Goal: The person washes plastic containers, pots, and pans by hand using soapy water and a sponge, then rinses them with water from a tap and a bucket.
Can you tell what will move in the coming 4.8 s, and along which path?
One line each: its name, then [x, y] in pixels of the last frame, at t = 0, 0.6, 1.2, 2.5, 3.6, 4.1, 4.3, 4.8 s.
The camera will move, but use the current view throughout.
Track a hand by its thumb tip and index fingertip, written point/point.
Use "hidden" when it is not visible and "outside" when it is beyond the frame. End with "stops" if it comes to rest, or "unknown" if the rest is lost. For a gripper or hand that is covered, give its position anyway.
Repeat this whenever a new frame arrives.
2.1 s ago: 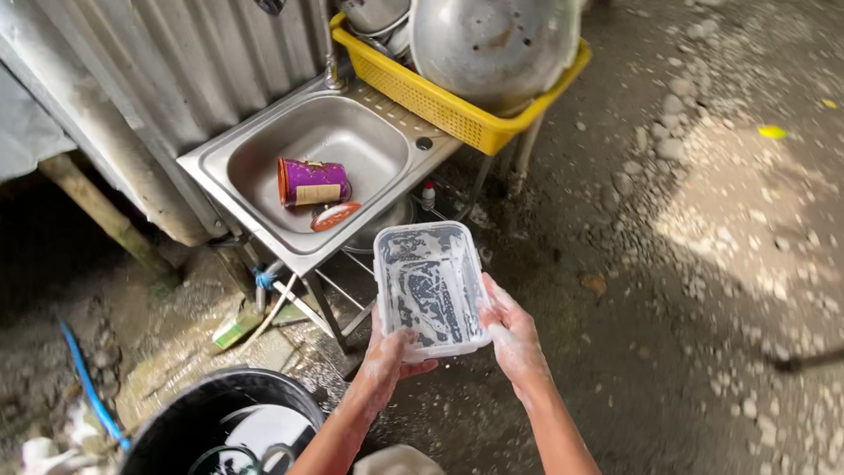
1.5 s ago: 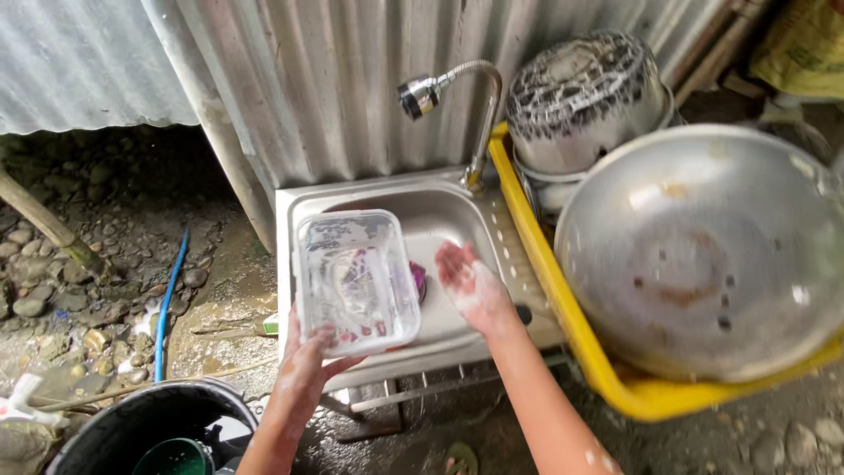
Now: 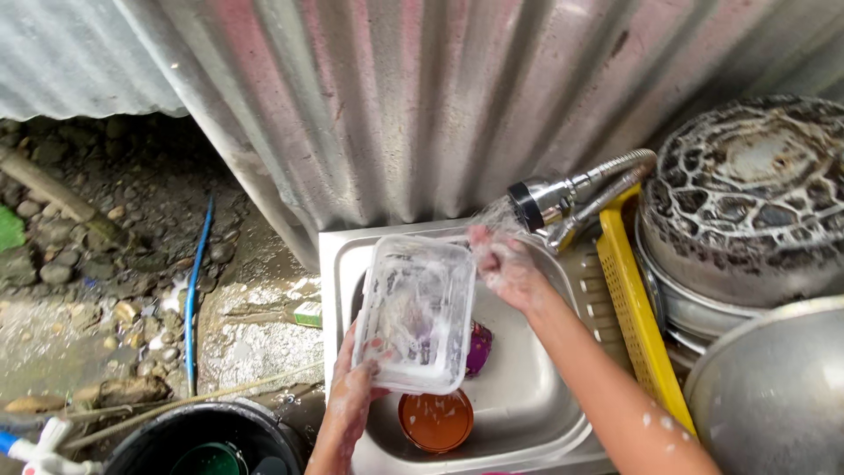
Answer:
clear rectangular plastic container: [415, 314] [438, 309] [468, 263] [420, 241] [444, 251] [452, 270] [446, 274] [479, 238]
left hand: [373, 361]/[359, 317] [393, 345]/[410, 317] [434, 216]/[435, 219] [361, 212]/[375, 213] [442, 272]/[438, 225] [468, 243]/[436, 219] [451, 258]/[429, 233] [472, 303]/[472, 288]
right hand: [486, 246]/[483, 232] [464, 221]/[451, 218] [476, 182]/[486, 211] [499, 204]/[490, 201] [485, 273]/[494, 244] [506, 293]/[502, 270] [501, 297]/[498, 281] [533, 262]/[518, 244]

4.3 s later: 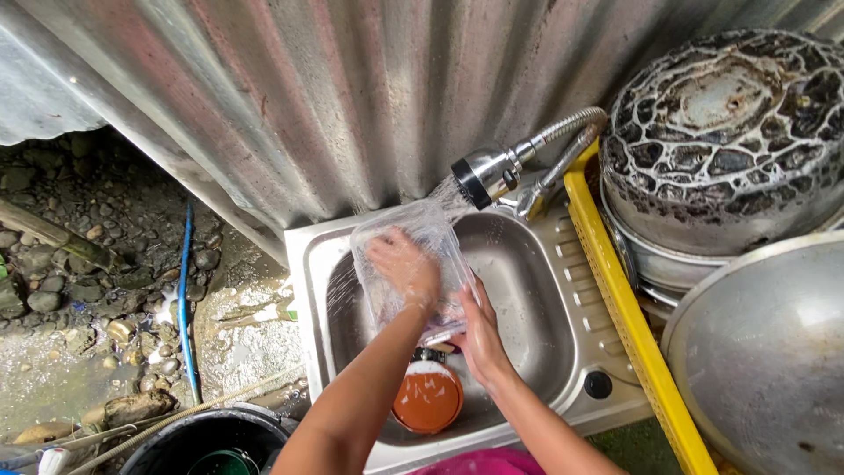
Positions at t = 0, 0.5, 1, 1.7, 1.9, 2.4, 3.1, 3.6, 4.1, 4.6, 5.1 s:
clear rectangular plastic container: [414, 270] [438, 231] [402, 230] [429, 235] [439, 262] [448, 280] [404, 235] [402, 224] [443, 226] [446, 228] [457, 217]
left hand: [420, 253]/[394, 231] [441, 297]/[440, 281] [363, 266]/[330, 246] [426, 247]/[390, 199] [423, 174]/[421, 172] [471, 214]/[469, 184] [383, 242]/[384, 218] [397, 238]/[408, 232] [428, 283]/[447, 259] [460, 263]/[451, 245] [477, 260]/[463, 239]
right hand: [468, 287]/[466, 270] [493, 248]/[480, 230] [459, 233]/[443, 230] [431, 225]/[423, 218] [452, 204]/[440, 226] [477, 186]/[463, 198] [441, 219]/[457, 191] [384, 238]/[420, 177] [511, 185]/[490, 191] [493, 225]/[500, 198] [509, 212]/[513, 189]

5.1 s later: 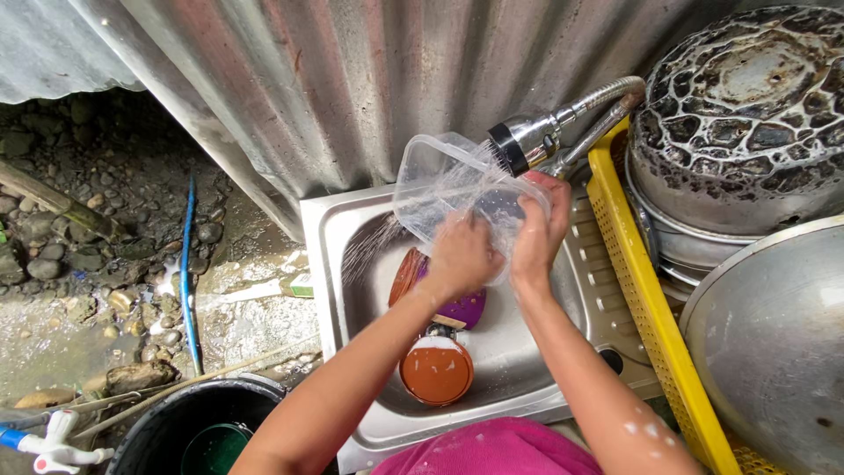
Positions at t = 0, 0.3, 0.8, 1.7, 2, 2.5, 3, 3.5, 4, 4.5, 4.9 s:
clear rectangular plastic container: [468, 205] [459, 215] [449, 225] [437, 255] [421, 254] [377, 208] [432, 250] [471, 221] [445, 221] [459, 252] [464, 248]
left hand: [485, 250]/[471, 229] [457, 238]/[451, 236] [452, 236]/[431, 214] [477, 278]/[462, 240] [451, 243]/[439, 207] [469, 267]/[472, 216] [348, 223]/[371, 220] [366, 205]/[390, 219] [407, 251]/[396, 196] [362, 198]/[419, 204] [423, 231]/[436, 221]
right hand: [522, 200]/[528, 177] [516, 208]/[523, 190] [500, 213]/[507, 193] [500, 268]/[488, 257] [482, 271]/[468, 263] [491, 188]/[440, 187] [475, 183]/[461, 191] [462, 255]/[459, 234] [432, 256]/[436, 248] [417, 302]/[413, 283] [514, 193]/[492, 200]

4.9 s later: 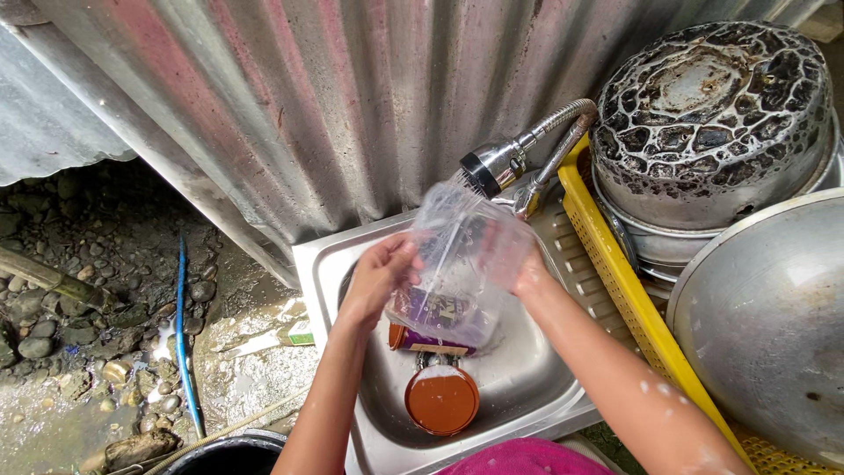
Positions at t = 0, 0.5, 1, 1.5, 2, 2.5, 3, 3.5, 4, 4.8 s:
clear rectangular plastic container: [458, 267] [410, 251] [445, 243] [413, 253] [391, 224] [396, 241] [416, 268] [456, 261] [377, 262] [417, 236]
left hand: [417, 253]/[429, 243] [325, 255]/[373, 254] [425, 264]/[366, 216] [371, 282]/[331, 242] [416, 279]/[351, 239] [370, 268]/[353, 250] [357, 279]/[365, 258] [412, 254]/[424, 245] [374, 307]/[314, 258] [381, 267]/[387, 262]
right hand: [499, 210]/[480, 219] [428, 249]/[419, 234] [459, 300]/[429, 286] [457, 292]/[426, 280] [420, 309]/[408, 295] [437, 313]/[429, 301] [460, 312]/[455, 272] [515, 191]/[505, 226] [419, 193]/[405, 205] [504, 216]/[496, 203]

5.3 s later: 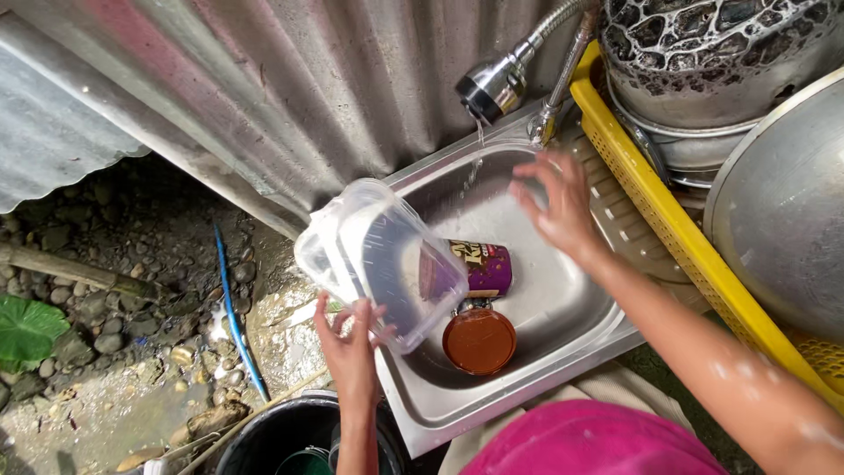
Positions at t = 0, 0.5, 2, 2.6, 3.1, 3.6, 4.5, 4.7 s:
clear rectangular plastic container: [382, 264] [469, 272] outside outside outside outside outside outside
large silver wok with handle: [783, 211] [783, 211] outside outside hidden hidden hidden hidden
black-bottomed metal pot: hidden hidden [815, 87] [815, 87] [818, 118] outside [804, 140] outside
left hand: [349, 299]/[334, 299] [468, 319]/[411, 256] outside outside outside/[818, 83] outside [770, 89]/[734, 78] [795, 78]/[756, 68]
right hand: [511, 187]/[520, 170] [512, 278]/[531, 200] outside outside outside outside outside/[840, 60] outside/[827, 9]

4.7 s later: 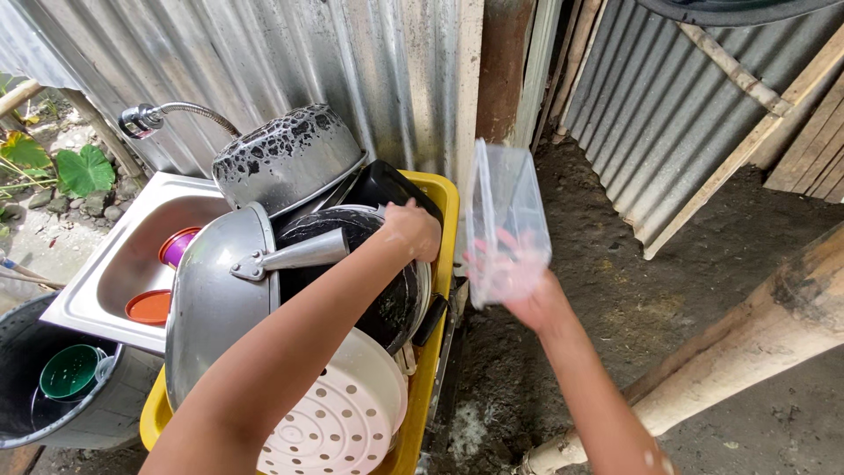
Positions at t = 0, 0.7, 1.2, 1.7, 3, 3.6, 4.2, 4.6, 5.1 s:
clear rectangular plastic container: [505, 222] [457, 221] [453, 275] [434, 461] [387, 443] [366, 437] [373, 459] [375, 453] outside
large silver wok with handle: [219, 301] [219, 301] [219, 301] [189, 378] [175, 381] [201, 373] [214, 369] [217, 381] [169, 399]
white perforated steamer tray: [336, 409] [336, 409] [330, 423] [277, 457] [285, 426] [320, 400] [325, 399] [333, 406] [338, 434]
black-bottomed metal pot: [363, 280] [324, 334] [324, 334] [324, 334] [324, 334] [324, 334] [324, 334] [324, 334] [325, 327]
left hand: [418, 250]/[423, 235] [431, 319]/[429, 290] [392, 397]/[388, 363] [295, 433]/[323, 427] outside/[248, 453] [346, 465]/[284, 435] [343, 459]/[285, 430] [350, 468]/[290, 445] [280, 467]/[178, 416]
right hand: [533, 237]/[496, 230] [498, 213]/[480, 205] [502, 301]/[487, 257] [474, 467]/[443, 388] [386, 448]/[449, 367] [360, 416]/[396, 350] [380, 439]/[364, 368] [405, 447]/[393, 361] [490, 288]/[469, 277]

